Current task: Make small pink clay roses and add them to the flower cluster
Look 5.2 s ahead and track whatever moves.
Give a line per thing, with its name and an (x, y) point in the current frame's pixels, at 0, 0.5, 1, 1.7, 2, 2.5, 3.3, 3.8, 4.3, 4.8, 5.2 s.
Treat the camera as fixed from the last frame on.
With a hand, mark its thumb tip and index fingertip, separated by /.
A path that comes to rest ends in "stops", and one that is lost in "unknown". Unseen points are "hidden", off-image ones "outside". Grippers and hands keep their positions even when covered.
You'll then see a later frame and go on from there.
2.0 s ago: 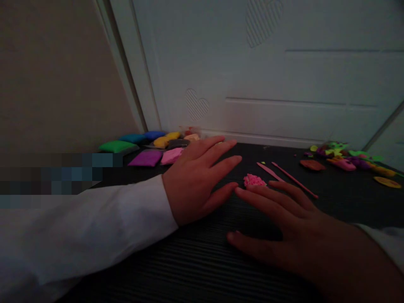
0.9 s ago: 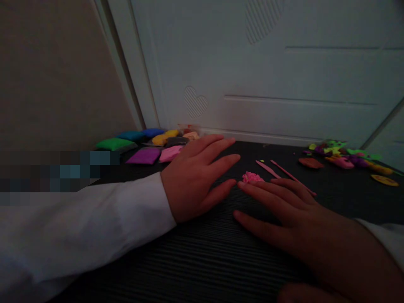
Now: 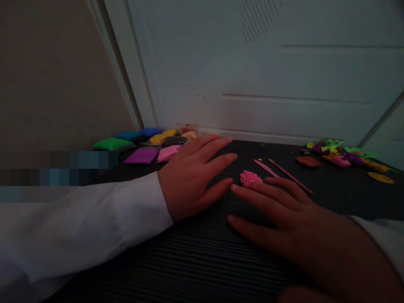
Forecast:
thin pink clay strip: hidden (237, 217) (232, 227) (236, 216) hidden hidden (246, 222) (243, 222) (238, 227) (239, 223) (244, 223)
right hand: (242, 272)/(221, 213) (259, 297)/(231, 214) outside/(219, 235) (260, 295)/(230, 215) (253, 252)/(222, 231) (257, 279)/(227, 221) (252, 267)/(225, 192) (292, 298)/(240, 223) (275, 254)/(237, 229) (267, 265)/(233, 229) (295, 298)/(243, 213)

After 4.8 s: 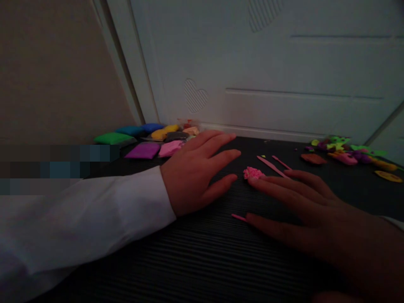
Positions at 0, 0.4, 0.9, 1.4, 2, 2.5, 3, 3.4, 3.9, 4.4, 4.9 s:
thin pink clay strip: (242, 219) (248, 219) (242, 223) (246, 225) hidden hidden hidden hidden (246, 211) (247, 215) (248, 220)
right hand: (271, 262)/(236, 225) (302, 296)/(246, 209) (266, 246)/(237, 225) (281, 260)/(249, 212) (264, 235)/(222, 225) (275, 292)/(231, 213) (265, 285)/(227, 217) (268, 250)/(228, 217) (264, 271)/(230, 206) (271, 291)/(227, 212) (257, 274)/(229, 203)

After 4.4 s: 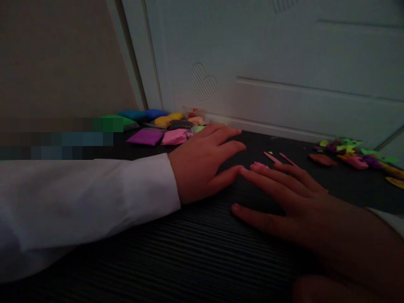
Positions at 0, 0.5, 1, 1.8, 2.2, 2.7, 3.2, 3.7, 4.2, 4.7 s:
thin pink clay strip: (256, 210) (257, 215) (242, 207) (242, 205) (241, 207) (253, 199) (242, 193) (245, 192) (247, 192) (249, 192)
left hand: (239, 165)/(244, 151) (240, 166)/(244, 151) (241, 166)/(245, 150) (241, 166)/(244, 150) (241, 167)/(245, 150) (239, 161)/(244, 149) (235, 159)/(244, 149) (230, 152)/(241, 146) (231, 154)/(240, 148) (242, 190)/(244, 187)
right hand: (282, 288)/(235, 205) (269, 270)/(236, 197) (280, 246)/(246, 217) (287, 260)/(246, 209) (281, 256)/(244, 211) (270, 234)/(242, 183) (264, 248)/(236, 193) (259, 271)/(229, 199) (257, 249)/(230, 195) (293, 154)/(294, 150)

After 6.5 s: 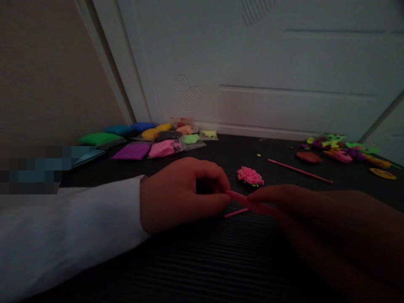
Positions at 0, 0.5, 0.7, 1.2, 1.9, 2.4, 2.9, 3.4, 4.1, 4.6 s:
thin pink clay strip: (237, 213) (245, 211) (237, 204) (233, 211) (233, 211) (233, 211) (236, 204) (235, 205) (235, 205) (231, 199)
pink plastic clay knife: (256, 206) hidden hidden (245, 208) (243, 225) (236, 226) (234, 230) hidden (227, 207) (225, 208)
left hand: (229, 198)/(227, 203) (232, 211)/(225, 222) (234, 207)/(223, 219) (224, 188)/(217, 207) (227, 192)/(222, 205) (227, 192)/(224, 206) (227, 191)/(227, 203) (221, 181)/(228, 188) (224, 186)/(230, 194) (224, 186)/(229, 194)
right hand: (276, 221)/(247, 216) (277, 179)/(254, 180) (281, 185)/(250, 182) unknown

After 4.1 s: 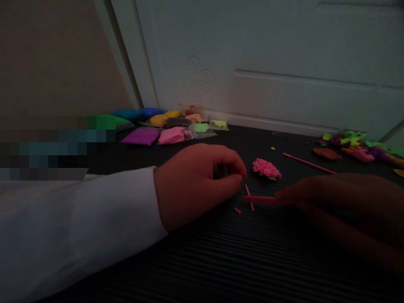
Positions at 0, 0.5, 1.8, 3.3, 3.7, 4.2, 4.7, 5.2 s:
pink plastic clay knife: (273, 201) (265, 201) (272, 192) (278, 197) (274, 197) (275, 197) (269, 195) (269, 189)
left hand: (239, 178)/(244, 186) (239, 177)/(244, 186) (237, 188)/(241, 199) (235, 190)/(244, 198) (235, 191)/(247, 202) (234, 190)/(245, 202) (234, 188)/(246, 199) (234, 183)/(243, 187)
right hand: (301, 202)/(277, 211) (298, 206)/(273, 216) (286, 191)/(277, 199) (294, 198)/(286, 200) (293, 199)/(283, 202) (290, 197)/(278, 203) (292, 191)/(279, 198) (287, 188)/(275, 191)

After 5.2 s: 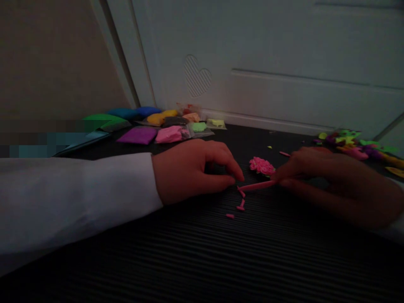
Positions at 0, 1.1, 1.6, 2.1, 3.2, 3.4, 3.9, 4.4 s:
thin pink clay strip: (241, 192) (246, 192) (245, 192) (246, 190) (241, 178) (240, 170) (233, 167) hidden
pink plastic clay knife: (266, 184) (273, 183) (271, 185) (272, 184) (278, 156) stops
left hand: (232, 179)/(240, 184) (234, 184)/(243, 191) (234, 183)/(243, 190) (233, 183)/(243, 191) (237, 179)/(237, 183) (241, 173)/(236, 172) (239, 174)/(240, 166) (246, 172)/(229, 170)
right hand: (283, 183)/(272, 187) (294, 179)/(278, 182) (290, 182)/(278, 186) (286, 180)/(275, 190) (276, 162)/(277, 155) (275, 163)/(274, 154) stops

